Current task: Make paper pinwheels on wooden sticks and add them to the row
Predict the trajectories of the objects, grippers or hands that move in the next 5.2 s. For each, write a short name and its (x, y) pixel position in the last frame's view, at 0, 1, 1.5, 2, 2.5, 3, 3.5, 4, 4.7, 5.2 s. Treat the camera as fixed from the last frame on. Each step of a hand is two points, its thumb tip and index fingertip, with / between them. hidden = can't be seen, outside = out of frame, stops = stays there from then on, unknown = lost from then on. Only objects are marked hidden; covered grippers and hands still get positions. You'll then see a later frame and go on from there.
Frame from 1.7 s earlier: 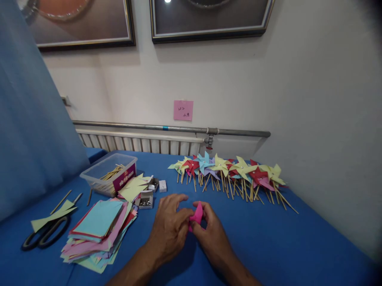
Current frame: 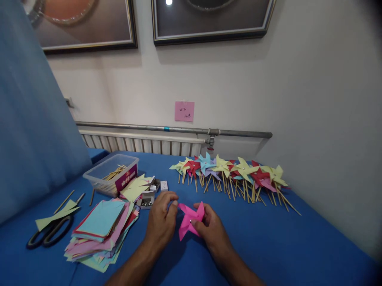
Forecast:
bright pink paper pinwheel: (191, 220) (192, 217) (195, 217) (194, 215) (199, 212) stops
thin wooden stick: hidden hidden hidden hidden (168, 190) (176, 202) (185, 219) stops
right hand: (192, 219)/(193, 206) (193, 215)/(194, 206) (196, 213)/(196, 205) (194, 214)/(195, 205) (200, 210)/(201, 202) (200, 208)/(202, 200) (200, 208)/(203, 200) (198, 209)/(200, 203) (197, 209)/(199, 205) (199, 208)/(201, 201)

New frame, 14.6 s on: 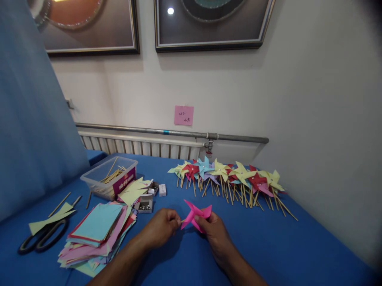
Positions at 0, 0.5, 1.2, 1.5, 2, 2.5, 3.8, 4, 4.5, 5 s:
right hand: (194, 214)/(196, 217) (194, 214)/(197, 217) (194, 213)/(196, 215) (195, 213)/(196, 215) (195, 213)/(196, 215) (195, 212)/(196, 214) (196, 212)/(198, 211) (195, 211)/(198, 211) stops

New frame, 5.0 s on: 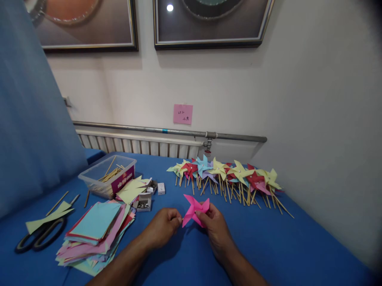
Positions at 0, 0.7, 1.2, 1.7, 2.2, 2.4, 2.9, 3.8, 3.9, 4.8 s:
bright pink paper pinwheel: (196, 210) (196, 210) (186, 193) (188, 191) (187, 191) (187, 191) (187, 191) (179, 193) stops
left hand: (181, 220)/(180, 226) (182, 220)/(180, 227) (182, 208)/(177, 212) (187, 210)/(186, 215) (189, 216)/(186, 218) (189, 217)/(186, 218) (187, 212)/(183, 214) (169, 194)/(167, 196) (169, 193)/(168, 195) (182, 207)/(178, 210)
right hand: (195, 209)/(197, 206) (196, 207)/(198, 205) (199, 204)/(196, 208) (180, 219)/(178, 227) (182, 220)/(182, 232) (182, 219)/(182, 231) (182, 218)/(182, 231) (177, 223)/(180, 236) stops

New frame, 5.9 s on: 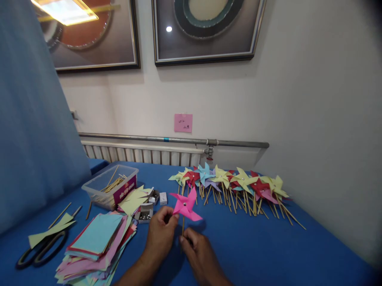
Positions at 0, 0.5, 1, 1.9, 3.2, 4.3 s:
bright pink paper pinwheel: (185, 205) (186, 203) (184, 204) (186, 204) (200, 183) (232, 176)
thin wooden stick: (183, 228) (183, 228) (183, 228) (184, 227) (202, 207) (237, 197)
left hand: (178, 213)/(177, 219) (186, 223)/(182, 219) (174, 208)/(172, 212) (179, 213)/(176, 216) (185, 220)/(181, 226) (188, 228)/(183, 234)
right hand: (180, 235)/(184, 248) (180, 232)/(176, 239) (180, 236)/(183, 248) (180, 235)/(184, 248) (203, 217)/(203, 225) (238, 203)/(236, 207)

